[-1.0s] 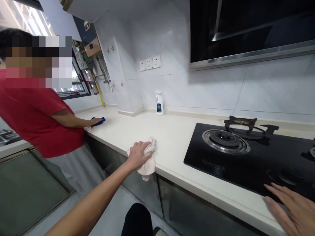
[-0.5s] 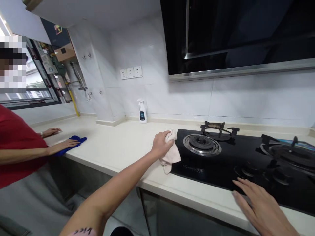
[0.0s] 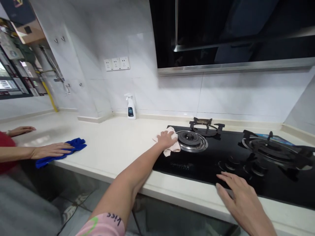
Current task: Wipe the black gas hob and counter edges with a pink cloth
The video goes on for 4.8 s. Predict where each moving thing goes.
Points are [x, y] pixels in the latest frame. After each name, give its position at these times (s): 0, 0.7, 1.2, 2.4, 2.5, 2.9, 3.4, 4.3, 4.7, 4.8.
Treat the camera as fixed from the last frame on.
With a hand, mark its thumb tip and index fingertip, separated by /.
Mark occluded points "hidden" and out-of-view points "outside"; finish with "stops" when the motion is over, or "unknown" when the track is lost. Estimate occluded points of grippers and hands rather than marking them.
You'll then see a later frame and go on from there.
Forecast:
pale pink cloth: [170, 142] [193, 170] [204, 189] [179, 196] [179, 197] [132, 182] [130, 181] [193, 197] [230, 207] [263, 215]
left hand: [177, 139]/[174, 133] [209, 175]/[208, 162] [218, 197]/[221, 181] [192, 215]/[189, 189] [193, 217]/[191, 190] [139, 195]/[141, 179] [138, 188]/[139, 172] [162, 177]/[164, 166] [164, 170]/[163, 162] [164, 171]/[163, 162]
right hand: [219, 186]/[217, 178] [219, 187]/[218, 178] [227, 185]/[223, 174] [221, 183]/[221, 175] [221, 184]/[221, 175] [220, 183]/[220, 174] [220, 181]/[219, 173] [175, 199]/[180, 179] [224, 197]/[224, 186] [260, 198]/[258, 188]

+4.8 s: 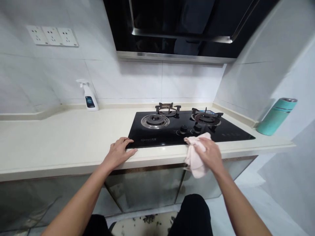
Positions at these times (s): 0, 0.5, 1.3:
pale pink cloth: [197, 155] [219, 136] [167, 150]
right hand: [196, 145]/[196, 142] [219, 125]/[220, 126] [160, 139]/[160, 135]

